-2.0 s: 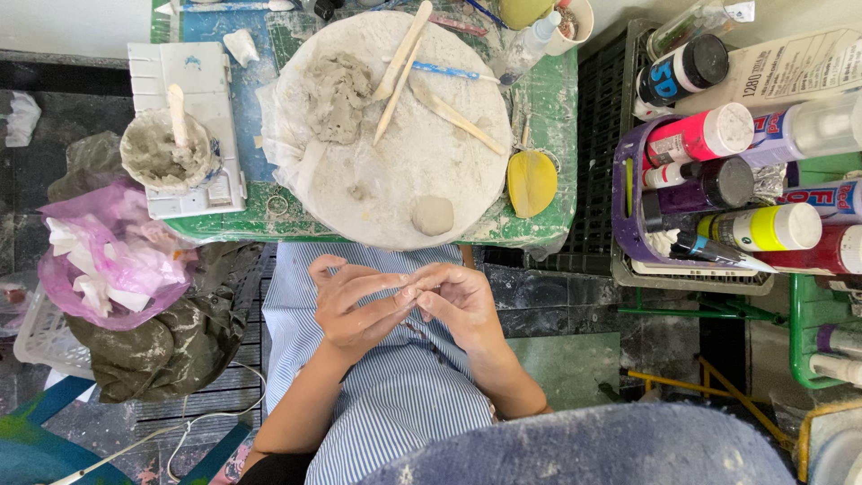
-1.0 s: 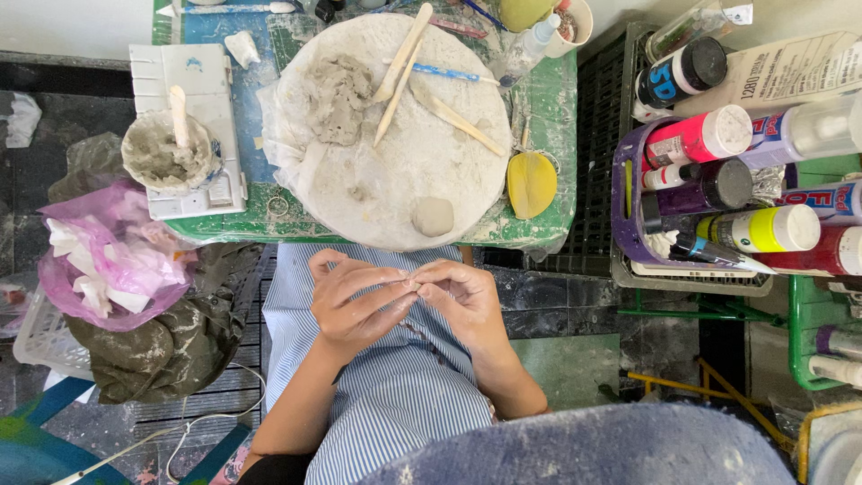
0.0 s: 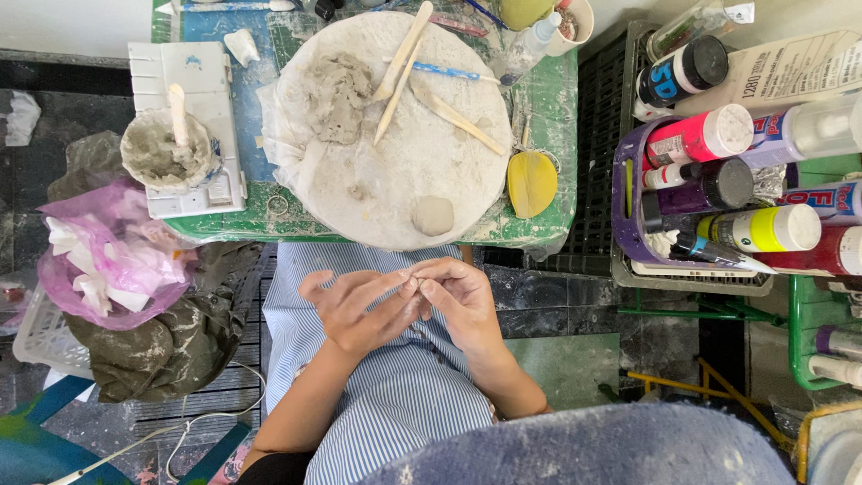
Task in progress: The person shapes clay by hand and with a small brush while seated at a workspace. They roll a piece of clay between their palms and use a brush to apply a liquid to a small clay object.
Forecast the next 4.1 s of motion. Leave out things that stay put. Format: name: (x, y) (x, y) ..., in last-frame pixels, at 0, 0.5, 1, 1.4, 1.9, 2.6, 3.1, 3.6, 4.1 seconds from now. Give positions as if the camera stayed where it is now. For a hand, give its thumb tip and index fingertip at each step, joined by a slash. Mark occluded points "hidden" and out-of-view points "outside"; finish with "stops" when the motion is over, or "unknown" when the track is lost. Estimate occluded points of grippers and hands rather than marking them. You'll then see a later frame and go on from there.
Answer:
small piece of gray clay: (412, 276) (416, 283) (414, 286) (416, 286) (419, 287) hidden hidden hidden (410, 305)
left hand: (415, 290)/(409, 284) (414, 297)/(411, 284) (419, 302)/(408, 285) (415, 298)/(411, 285) (416, 302)/(410, 287) (410, 293)/(407, 283) (311, 288)/(308, 286) (323, 287)/(319, 279) (397, 306)/(402, 290)
right hand: (427, 283)/(419, 278) (424, 287)/(416, 280) (424, 289)/(414, 282) (428, 289)/(420, 281) (425, 295)/(419, 283) (422, 280)/(414, 273) (408, 302)/(403, 292) (395, 312)/(398, 307) (417, 310)/(414, 297)

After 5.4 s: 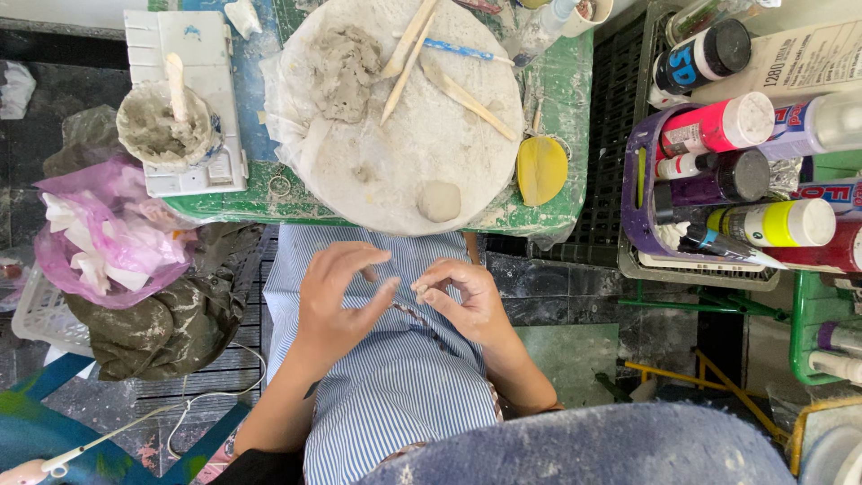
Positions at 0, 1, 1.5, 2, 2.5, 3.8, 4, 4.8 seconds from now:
left hand: (394, 285)/(381, 261) (418, 304)/(412, 284) (414, 297)/(411, 286) (411, 297)/(411, 283) (418, 303)/(412, 290) (414, 307)/(405, 294) (419, 306)/(409, 294) (414, 299)/(410, 293)

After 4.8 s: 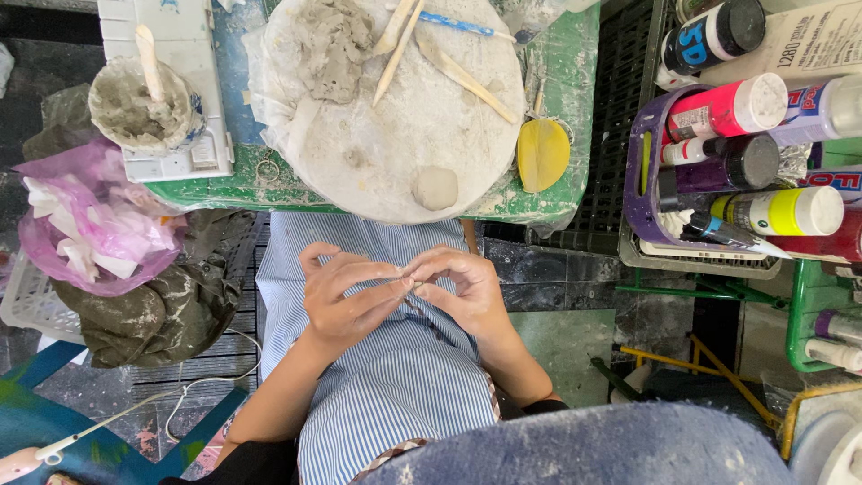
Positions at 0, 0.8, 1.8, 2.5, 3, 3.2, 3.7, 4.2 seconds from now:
small piece of gray clay: (409, 280) (407, 279) (410, 282) (422, 270) (425, 270) (425, 269) (423, 274) (430, 273)
left hand: (410, 289)/(406, 284) (412, 293)/(407, 286) (409, 298)/(399, 284) (413, 291)/(407, 267) (417, 299)/(415, 273) (418, 298)/(417, 272) (416, 298)/(415, 275) (426, 304)/(423, 273)
right hand: (419, 290)/(417, 278) (414, 287)/(410, 278) (416, 286)/(419, 272) (423, 273)/(433, 268) stops

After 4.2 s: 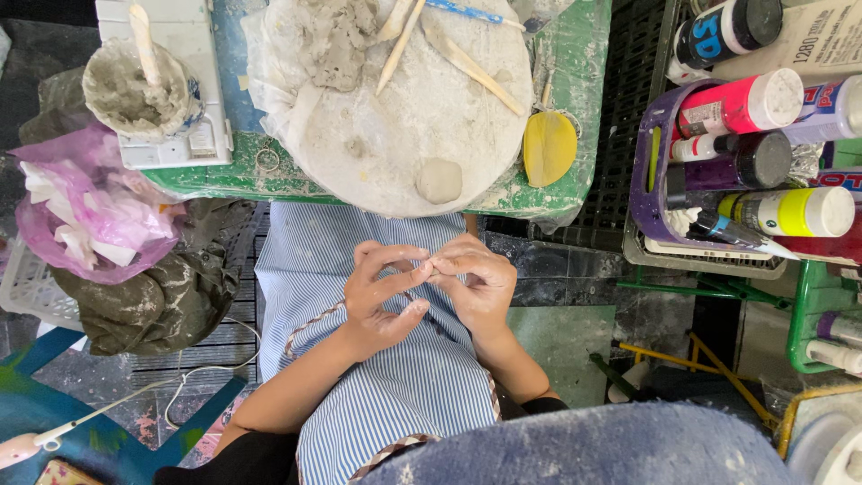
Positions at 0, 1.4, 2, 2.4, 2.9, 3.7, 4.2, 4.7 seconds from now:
small piece of gray clay: (434, 269) (417, 272) (415, 273) (414, 239) (443, 220) (454, 205) (456, 217) (454, 191)
left hand: (428, 301)/(426, 269) (413, 280)/(415, 265) (411, 283)/(417, 271) (411, 260)/(407, 240) (427, 241)/(442, 230) (432, 229)/(431, 209) (449, 228)/(453, 208) (434, 211)/(426, 167)
right hand: (427, 276)/(435, 265) (415, 275)/(421, 265) (417, 272)/(419, 262) (426, 247)/(424, 237) (439, 226)/(432, 214) (474, 218)/(475, 202) (462, 219)/(467, 210) (475, 183)/(478, 173)

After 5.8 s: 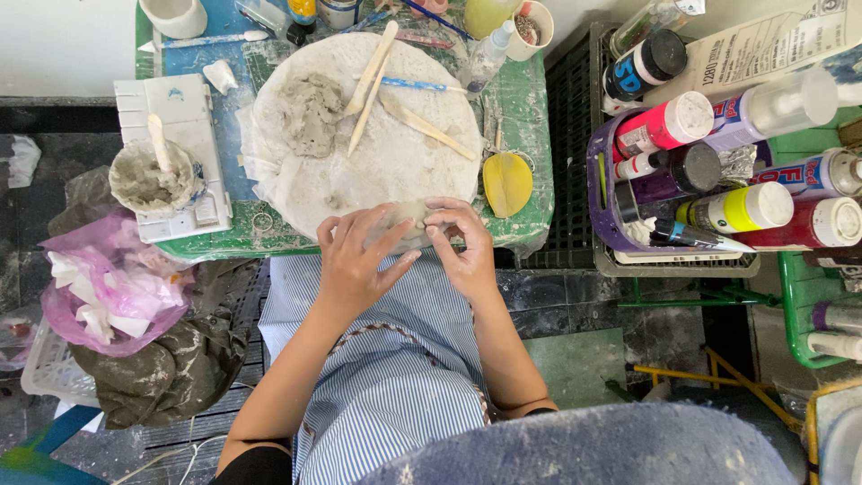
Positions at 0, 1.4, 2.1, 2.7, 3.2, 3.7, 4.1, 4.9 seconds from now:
thin blue paintbrush: outside outside outside outside outside outside outside (451, 184)
left hand: (417, 256)/(406, 222) (409, 251)/(399, 217) (410, 251)/(401, 217) (409, 252)/(399, 220) (433, 250)/(435, 232) (366, 214)/(358, 200) (364, 208)/(355, 194) (369, 216)/(360, 202)
right hand: (432, 229)/(430, 219) (427, 241)/(433, 218) (422, 235)/(420, 219) (459, 232)/(449, 224) (455, 239)/(432, 237) (519, 114)/(519, 107) outside (503, 194)/(514, 189)

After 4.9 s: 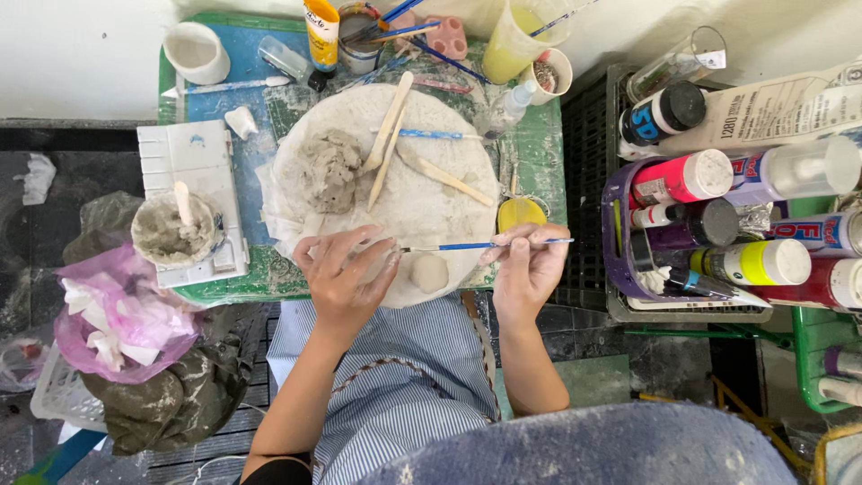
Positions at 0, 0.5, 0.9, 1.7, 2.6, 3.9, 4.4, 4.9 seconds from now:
thin blue paintbrush: (482, 245) (520, 253) (521, 270) (532, 220) (446, 200) stops
thin pink sculpting tool: (439, 85) (439, 85) (439, 85) (439, 85) (439, 85) (519, 200) (504, 283) (499, 282)
left hand: (394, 256)/(387, 244) (393, 262)/(388, 251) (393, 265)/(387, 251) (388, 263)/(381, 252) (381, 258)/(374, 249) (385, 268)/(376, 256) (388, 272)/(382, 260) (390, 272)/(381, 262)
right hand: (522, 239)/(532, 235) (560, 248)/(572, 246) (561, 261)/(565, 258) (569, 257)/(564, 244) (549, 153)/(544, 139) (492, 191)/(509, 183) (477, 271)/(497, 273) (469, 272)/(490, 269)

